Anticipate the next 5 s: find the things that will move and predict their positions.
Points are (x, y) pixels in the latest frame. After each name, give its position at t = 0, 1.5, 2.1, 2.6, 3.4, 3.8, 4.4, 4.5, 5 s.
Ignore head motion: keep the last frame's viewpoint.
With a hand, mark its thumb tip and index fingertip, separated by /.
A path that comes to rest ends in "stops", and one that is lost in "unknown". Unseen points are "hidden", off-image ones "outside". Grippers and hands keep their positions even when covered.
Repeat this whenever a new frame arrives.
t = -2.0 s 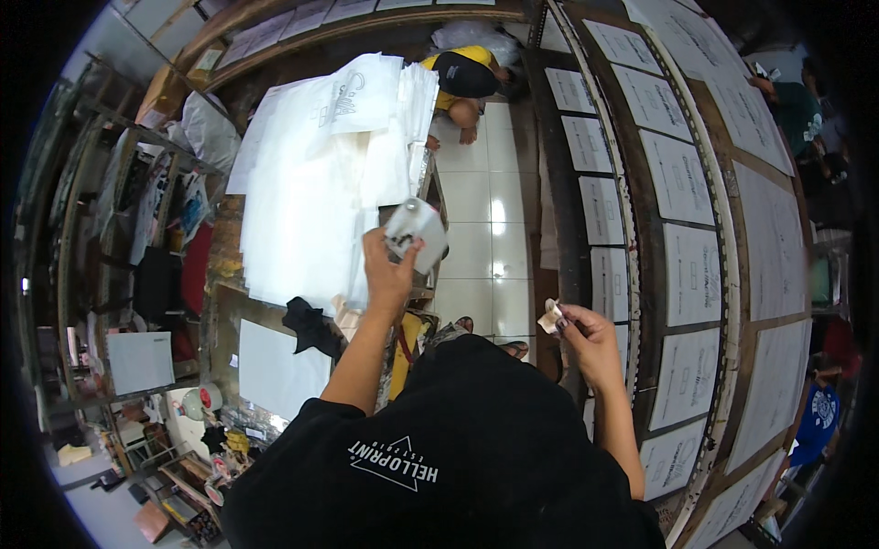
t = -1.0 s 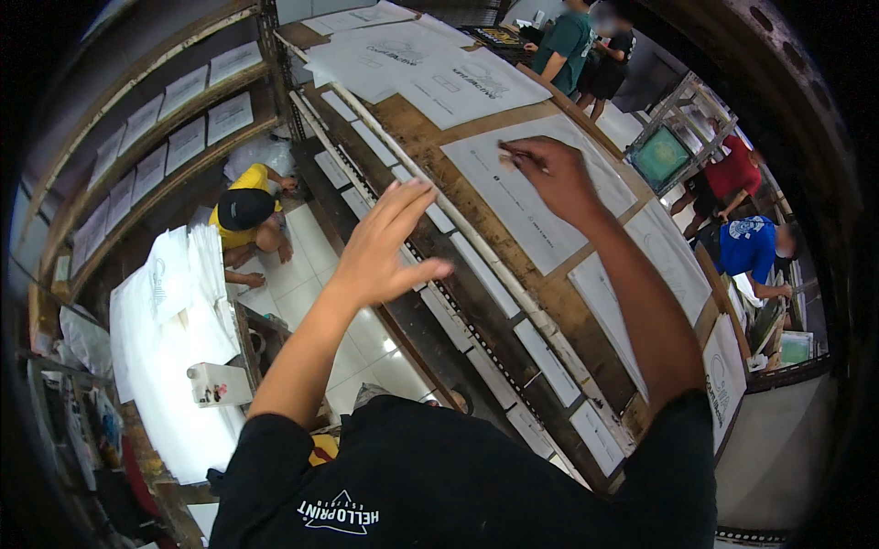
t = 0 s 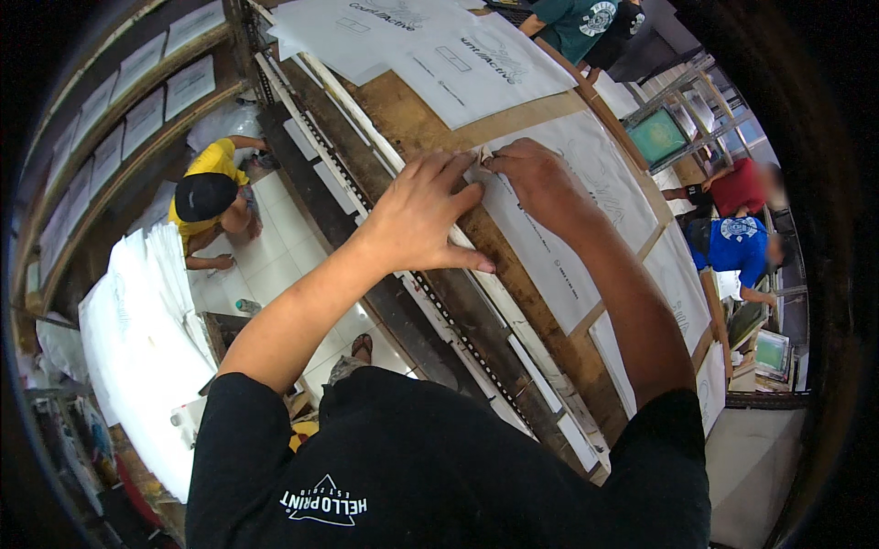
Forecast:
small stained beige rag: (483, 158) (493, 170) (499, 180) (503, 186) (511, 195) (519, 206) (524, 216) (525, 218) (528, 225)
left hand: (487, 266)/(472, 189) (489, 265)/(470, 184) (486, 262)/(467, 181) (481, 258)/(470, 179) (480, 257)/(470, 177) (486, 259)/(468, 179) (483, 257)/(466, 176) (484, 258)/(467, 178) (472, 253)/(467, 173)
right hand: (512, 174)/(491, 165) (522, 189)/(501, 177) (526, 202)/(502, 188) (529, 206)/(507, 195) (536, 216)/(513, 203) (543, 227)/(522, 214) (547, 239)/(528, 225) (549, 240)/(529, 226) (555, 248)/(534, 235)

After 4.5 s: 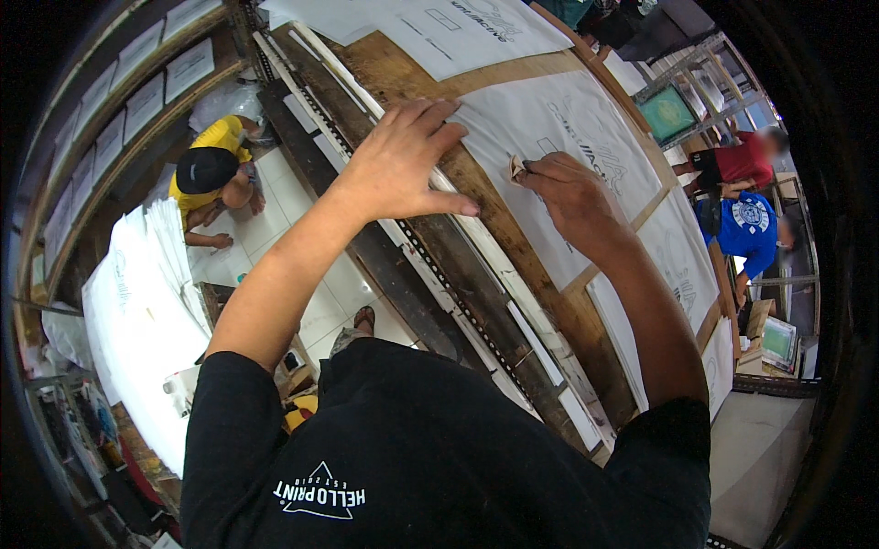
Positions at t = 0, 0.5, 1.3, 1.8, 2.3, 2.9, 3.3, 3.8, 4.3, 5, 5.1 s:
small stained beige rag: (516, 169) (520, 176) (528, 186) (533, 192) (545, 207) (555, 228) (560, 238) (565, 245) (608, 275) (528, 342) (521, 355)
left hand: (472, 209)/(455, 129) (461, 205)/(455, 124) (459, 202)/(456, 123) (466, 205)/(452, 124) (455, 200)/(456, 121) (460, 201)/(447, 122) (460, 202)/(447, 122) (464, 201)/(451, 124) (479, 212)/(465, 116) (500, 360)/(500, 346) (491, 363)/(492, 353)
right hand: (543, 192)/(520, 177) (550, 201)/(526, 186) (553, 211)/(530, 196) (556, 216)/(535, 204) (569, 230)/(549, 218) (577, 255)/(557, 238) (581, 268)/(563, 246) (587, 265)/(568, 255) (619, 277)/(602, 253) (537, 359)/(542, 332) (532, 376)/(541, 351)

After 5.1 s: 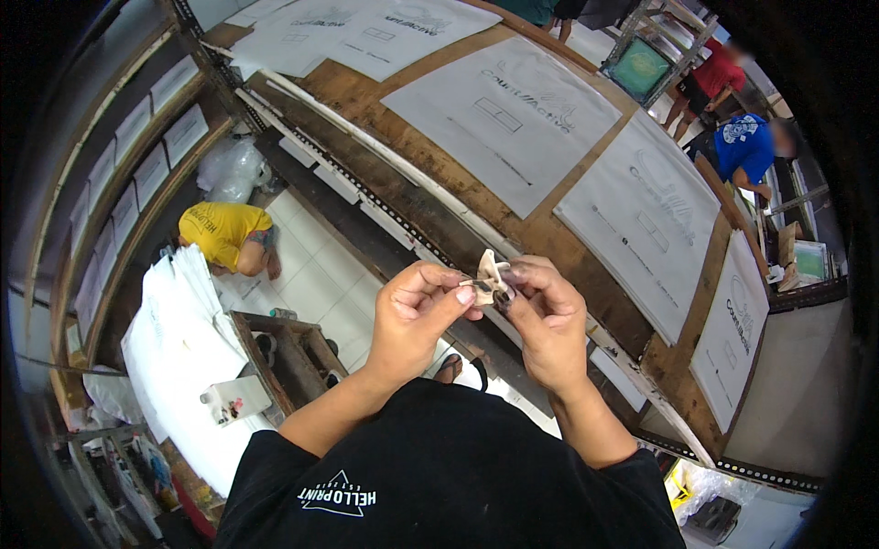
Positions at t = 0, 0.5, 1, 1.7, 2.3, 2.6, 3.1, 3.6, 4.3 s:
white plastic bottle: (236, 399) (236, 399) (236, 399) (236, 399) (236, 399) (236, 399) (244, 357) (309, 308) (302, 313)
small stained beige rag: (490, 277) (481, 309) (479, 309) (490, 286) (420, 275) (378, 295) (364, 266) (389, 273) (388, 288)
left hand: (463, 291)/(463, 283) (456, 316)/(465, 297) (462, 300)/(470, 286) (466, 301)/(476, 269) (387, 311)/(365, 284) (259, 414)/(247, 437) (244, 374)/(216, 363) (323, 344)/(285, 268) (321, 342)/(304, 262)
right hand: (507, 297)/(506, 268) (495, 347)/(477, 327) (488, 331)/(491, 294) (498, 297)/(489, 284) (426, 286)/(425, 274) (385, 302)/(380, 293) (370, 270)/(362, 262) (398, 280)/(387, 263) (401, 298)/(388, 280)

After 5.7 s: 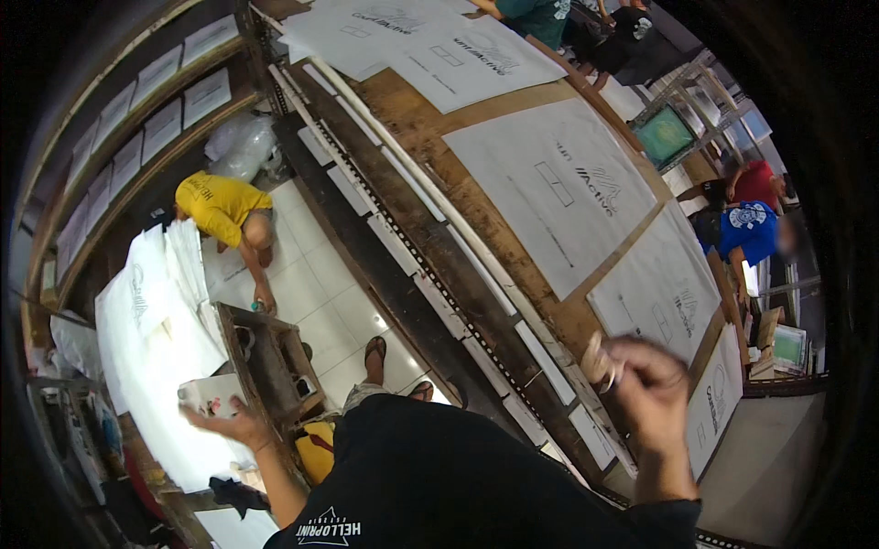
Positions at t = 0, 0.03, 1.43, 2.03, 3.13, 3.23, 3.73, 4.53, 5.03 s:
small stained beige rag: (597, 361) (613, 341) (486, 151) (499, 167) (519, 198) (527, 208) (558, 253) (501, 145) (489, 156)
left hand: (228, 396)/(184, 405) (244, 386)/(197, 380) (481, 230)/(462, 154) (476, 228)/(462, 156) (471, 222)/(463, 154) (476, 223)/(461, 155) (473, 220)/(460, 152) (481, 223)/(460, 155) (480, 225)/(459, 156)
right hand: (600, 379)/(589, 363) (608, 353)/(598, 335) (505, 157)/(493, 156) (518, 176)/(502, 171) (542, 207)/(525, 206) (548, 216)/(530, 215) (578, 265)/(558, 257) (519, 151)/(506, 147) (509, 159)/(498, 158)

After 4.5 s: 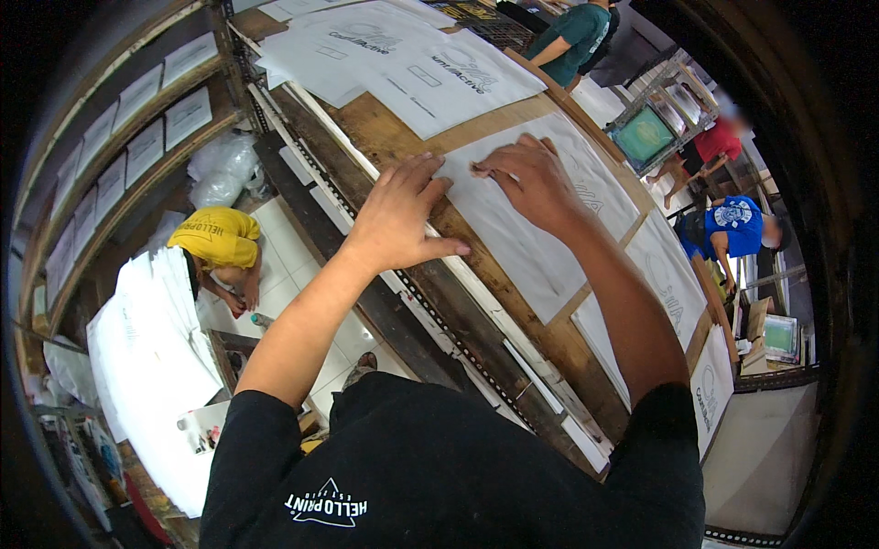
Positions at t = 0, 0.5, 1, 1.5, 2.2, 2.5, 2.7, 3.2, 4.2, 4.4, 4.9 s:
small stained beige rag: (479, 170) (468, 181) (518, 247) (546, 286) (561, 282) (500, 169) (457, 157) (482, 190) (553, 279) (500, 188) (463, 167)
right hand: (498, 175)/(485, 171) (488, 183)/(477, 182) (537, 252)/(521, 252) (567, 296)/(550, 292) (565, 277)/(555, 272) (504, 171)/(496, 166) (469, 154)/(461, 154) (490, 189)/(481, 191) (557, 275)/(548, 277) (510, 189)/(502, 185) (474, 163)/(465, 165)

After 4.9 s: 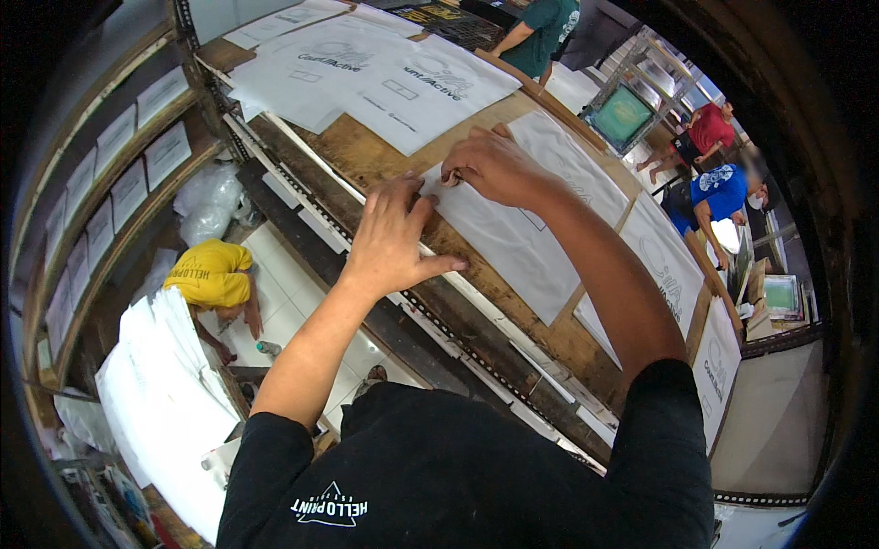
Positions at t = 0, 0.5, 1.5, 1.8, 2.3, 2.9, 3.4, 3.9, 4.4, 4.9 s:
small stained beige rag: (450, 178) (503, 232) (583, 384) (583, 403) (558, 277) (445, 192) (472, 206) (479, 222) (561, 300) (601, 376)
left hand: (461, 264)/(429, 200) (452, 262)/(425, 201) (436, 265)/(422, 204) (426, 292)/(421, 221) (433, 300)/(420, 227) (445, 302)/(435, 234) (448, 301)/(439, 234) (448, 302)/(439, 233) (442, 301)/(428, 227) (479, 182)/(467, 161)
right hand: (461, 172)/(452, 176) (512, 228)/(504, 236) (600, 392)/(588, 382) (589, 411)/(585, 400) (573, 300)/(568, 278) (466, 226)/(450, 205) (491, 219)/(477, 208) (497, 233)/(483, 228) (578, 316)/(561, 306) (611, 397)/(607, 380)

